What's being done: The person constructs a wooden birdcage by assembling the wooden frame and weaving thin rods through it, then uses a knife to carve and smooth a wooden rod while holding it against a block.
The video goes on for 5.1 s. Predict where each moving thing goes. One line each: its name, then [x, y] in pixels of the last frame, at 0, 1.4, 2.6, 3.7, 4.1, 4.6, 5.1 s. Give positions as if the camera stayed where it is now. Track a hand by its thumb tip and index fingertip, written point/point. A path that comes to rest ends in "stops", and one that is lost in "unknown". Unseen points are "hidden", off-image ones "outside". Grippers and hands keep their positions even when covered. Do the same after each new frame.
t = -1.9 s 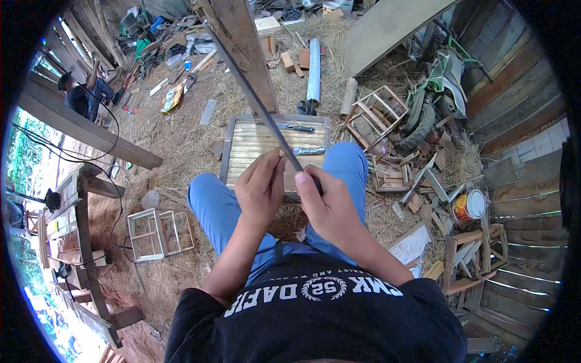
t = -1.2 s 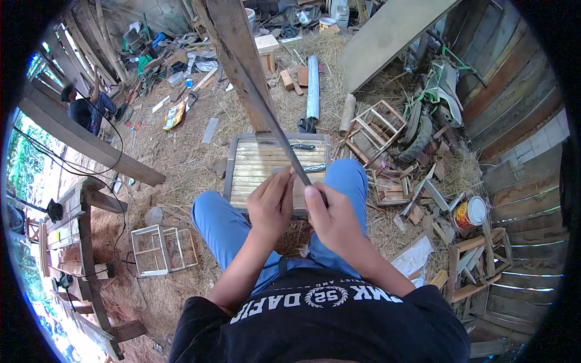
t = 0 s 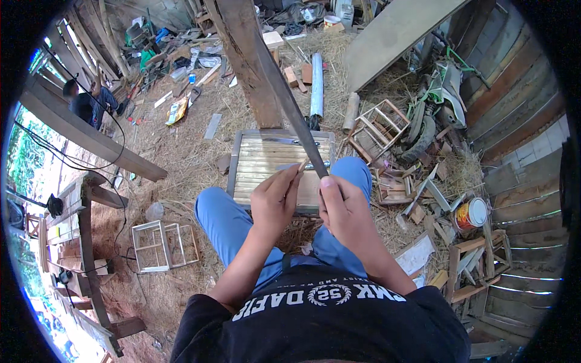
long dark-bladed knife: [296, 120] [303, 120] [298, 127] [295, 132] [294, 135] [295, 142] [298, 190]
thin wooden rod: [302, 166] [307, 170] [306, 164] [304, 174] [302, 179] [302, 185] [301, 187]
right hand: [321, 181]/[313, 197] [330, 186]/[321, 198] [327, 176]/[321, 189] [318, 178]/[316, 192] [313, 183]/[314, 201] [312, 187]/[313, 203] [309, 213]/[315, 226]

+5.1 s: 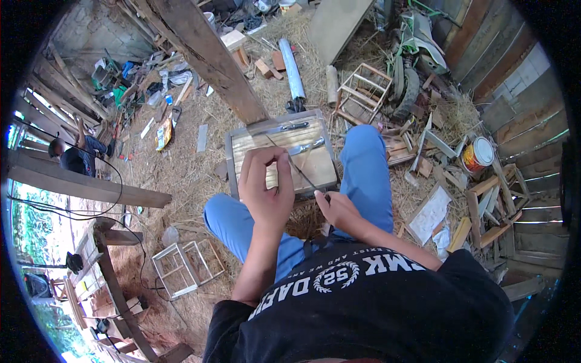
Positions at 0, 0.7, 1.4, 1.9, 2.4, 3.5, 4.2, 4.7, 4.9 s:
long dark-bladed knife: [299, 170] [300, 170] [302, 171] [300, 170] [278, 165] [289, 172] [271, 179] [282, 177] [297, 178]
thin wooden rod: [296, 164] [290, 158] [288, 160] [281, 167] [275, 181] [281, 176] [270, 173] stops
left hand: [278, 151]/[275, 147] [277, 148]/[272, 142] [274, 150]/[269, 145] [261, 161]/[255, 157] [261, 189]/[254, 186] [261, 188]/[249, 185] [253, 176]/[245, 171] [244, 180]/[234, 175] [246, 178]/[236, 174]
right hand: [315, 190]/[325, 201] [316, 191]/[327, 199] [316, 192]/[327, 199] [317, 189]/[328, 201] [305, 191]/[311, 201] [314, 197]/[321, 205] [310, 202]/[312, 209] [314, 204]/[319, 211] [325, 201]/[333, 211]

